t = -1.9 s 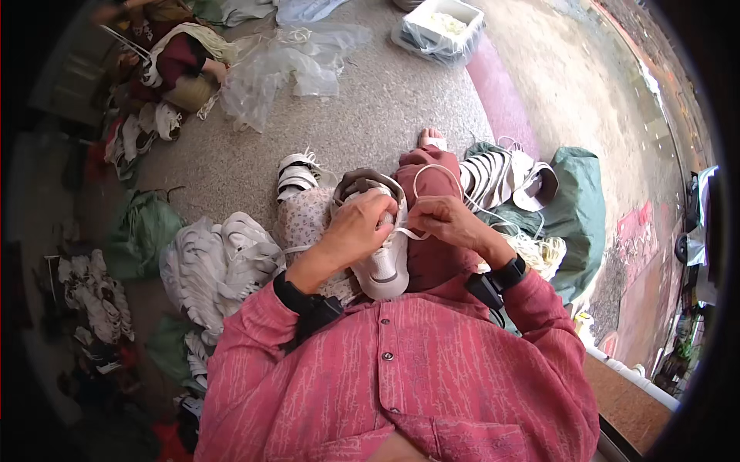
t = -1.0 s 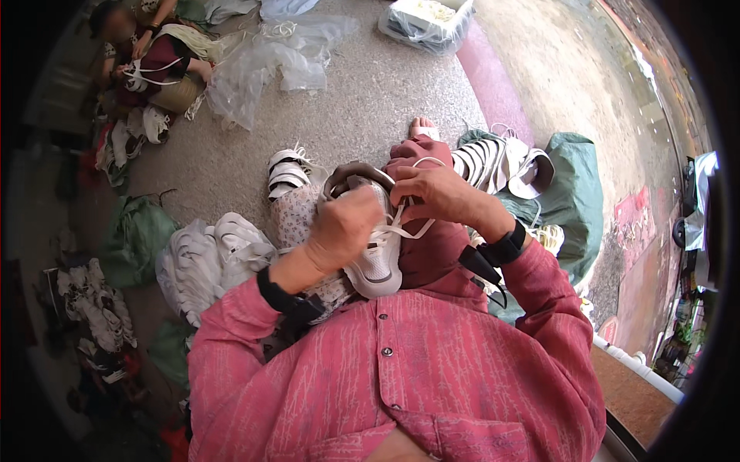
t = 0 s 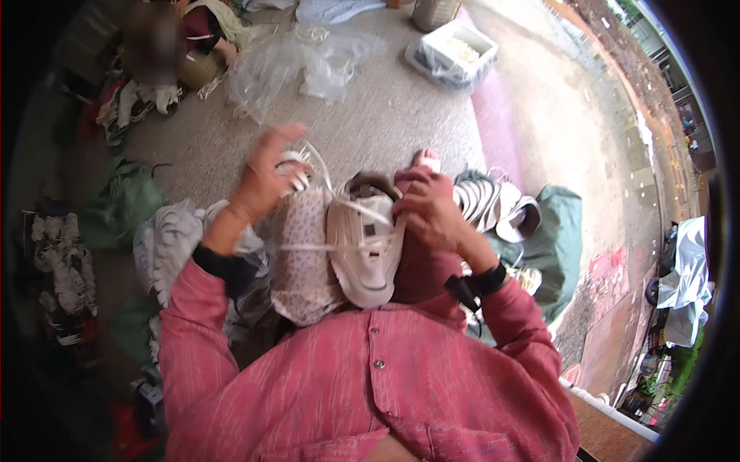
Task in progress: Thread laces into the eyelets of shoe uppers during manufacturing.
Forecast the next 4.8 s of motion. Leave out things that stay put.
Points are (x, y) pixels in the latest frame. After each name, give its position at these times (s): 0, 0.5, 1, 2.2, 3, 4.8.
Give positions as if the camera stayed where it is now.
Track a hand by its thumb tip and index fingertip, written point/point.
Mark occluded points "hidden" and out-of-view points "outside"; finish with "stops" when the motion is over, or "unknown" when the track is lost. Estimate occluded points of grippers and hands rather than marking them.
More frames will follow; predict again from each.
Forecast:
flat white shoelace: (368, 226) (367, 239) (371, 233) (360, 243) (342, 245) (354, 248)
left hand: (304, 166)/(301, 131) (355, 234)/(358, 197) (347, 238)/(340, 206) (197, 182)/(193, 176) (105, 246)/(106, 232) (346, 242)/(350, 226)
right hand: (405, 217)/(400, 211) (388, 220)/(390, 207) (388, 208)/(389, 202) (411, 242)/(407, 234) (358, 245)/(365, 238) (364, 243)/(357, 237)

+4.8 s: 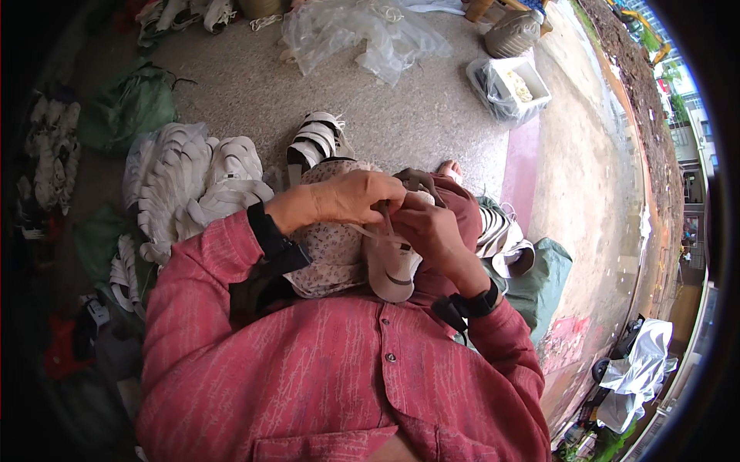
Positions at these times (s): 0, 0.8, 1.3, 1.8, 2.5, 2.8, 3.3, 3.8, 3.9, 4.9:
flat white shoelace: (387, 231) (419, 230) (413, 229) (414, 229) (408, 229) (410, 227) (432, 228) (413, 232) stops
left hand: (380, 222)/(391, 208) (383, 254)/(380, 234) (419, 195)/(414, 175) (424, 211)/(423, 195) (421, 206)/(430, 190) (412, 200)/(422, 179) (419, 240)/(408, 229) (150, 139)/(153, 157) (132, 147)/(134, 156) (401, 219)/(401, 212)
right hand: (398, 230)/(395, 222) (601, 197)/(599, 185) (510, 196)/(504, 188) (441, 221)/(442, 199) (431, 224)/(425, 195) (425, 217)/(426, 199) (463, 260)/(454, 271) (585, 299)/(585, 290) (569, 293)/(567, 283) (438, 249)/(439, 240)

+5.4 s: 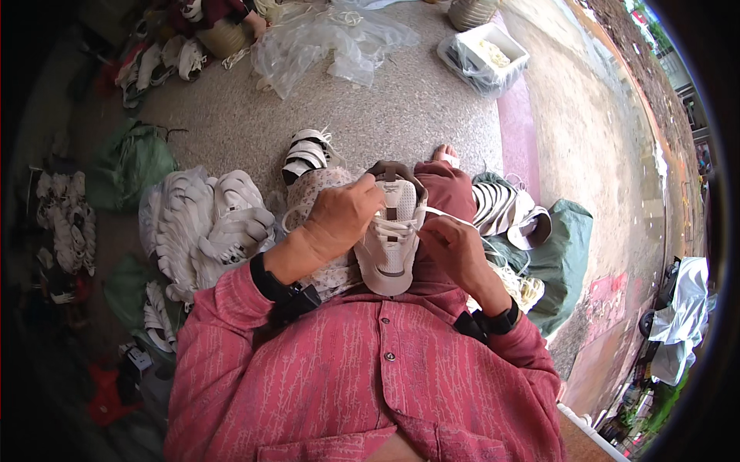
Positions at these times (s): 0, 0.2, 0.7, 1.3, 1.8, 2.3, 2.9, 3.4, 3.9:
left hand: (380, 209)/(376, 206) (381, 210)/(377, 208) (381, 208)/(379, 203) (384, 207)/(384, 209) (381, 215)/(382, 209) (375, 219)/(377, 207) (380, 213)/(391, 173) (375, 214)/(401, 173) (378, 215)/(403, 179)
right hand: (423, 239)/(425, 231) (420, 236)/(423, 230) (409, 220)/(411, 216) (414, 221)/(415, 217) (404, 222)/(404, 218) (404, 223)/(405, 219) (403, 227)/(404, 218) (411, 227)/(409, 219) (414, 221)/(410, 213)

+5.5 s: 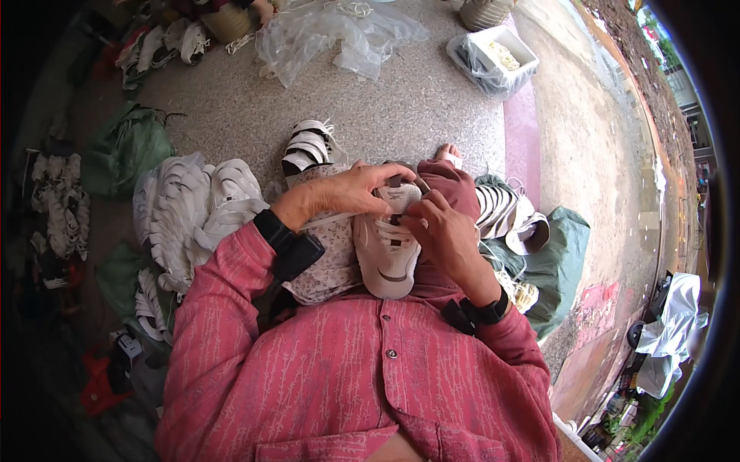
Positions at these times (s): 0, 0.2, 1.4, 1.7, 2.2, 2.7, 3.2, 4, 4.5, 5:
left hand: (387, 212)/(417, 180) (387, 210)/(418, 177) (368, 225)/(362, 214) (359, 226)/(355, 210) (365, 225)/(363, 214) (375, 225)/(375, 215) (366, 225)/(365, 216) (177, 233)/(172, 229) (363, 222)/(372, 199) (389, 205)/(384, 198)
right hand: (412, 224)/(413, 214) (408, 227)/(405, 214) (417, 223)/(420, 211) (418, 221)/(419, 211) (426, 222)/(429, 216) (438, 210)/(443, 203) (455, 209)/(459, 206) (602, 226)/(597, 229) (479, 217)/(480, 208) (407, 199)/(408, 178)

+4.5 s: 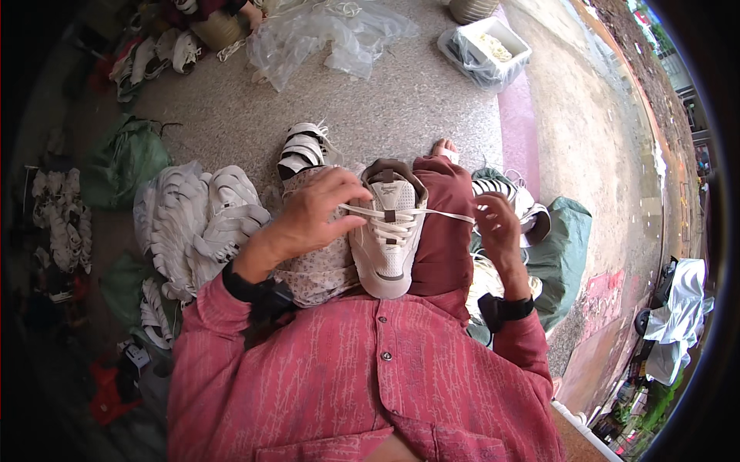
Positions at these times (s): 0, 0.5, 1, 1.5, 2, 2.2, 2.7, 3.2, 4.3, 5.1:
left hand: (358, 222)/(365, 198) (383, 204)/(377, 197) (378, 206)/(368, 208) (366, 212)/(360, 211) (369, 208)/(358, 208) (367, 208)/(355, 210) (374, 214)/(368, 207) (381, 208)/(375, 200) (377, 217)/(375, 208) (262, 239)/(263, 248)
right hand: (477, 211)/(477, 202) (401, 197)/(401, 175) (421, 193)/(425, 186) (413, 196)/(409, 183) (436, 218)/(440, 218) (455, 210)/(457, 215) (462, 211)/(467, 209) (444, 196)/(434, 199) (472, 203)/(455, 201) (547, 240)/(540, 235)

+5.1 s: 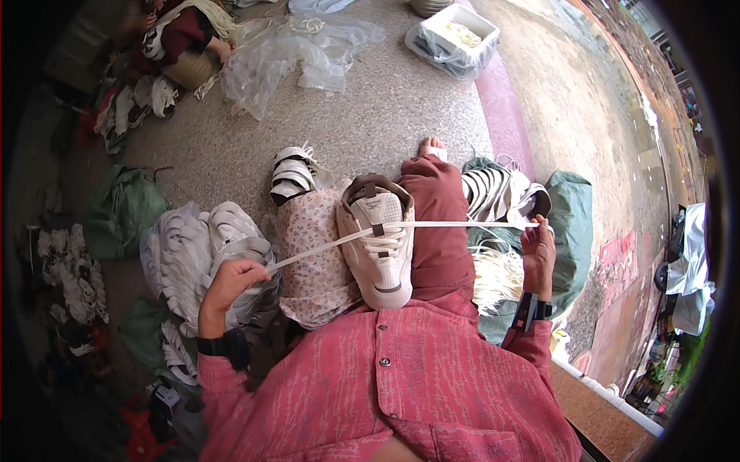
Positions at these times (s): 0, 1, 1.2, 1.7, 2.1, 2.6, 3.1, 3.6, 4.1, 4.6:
flat white shoelace: (380, 234) (388, 233) (388, 234) (390, 234) (396, 238) (396, 233) (373, 228) (384, 232) (386, 236) (396, 229)
left hand: (264, 272)/(267, 279) (397, 215)/(397, 211) (397, 220)/(396, 214) (399, 220)/(400, 215) (394, 224)/(392, 220) (399, 223)/(396, 219) (237, 92)/(232, 91) (344, 285)/(353, 276) (360, 245)/(359, 234) (393, 219)/(398, 206)
right hand: (547, 221)/(539, 217) (421, 229)/(422, 228) (417, 233)/(418, 231) (419, 228)/(420, 227) (415, 223)/(408, 201) (411, 227)/(409, 210) (402, 227)/(399, 209) (422, 204)/(411, 199) (428, 224)/(425, 226) (438, 214)/(439, 229)

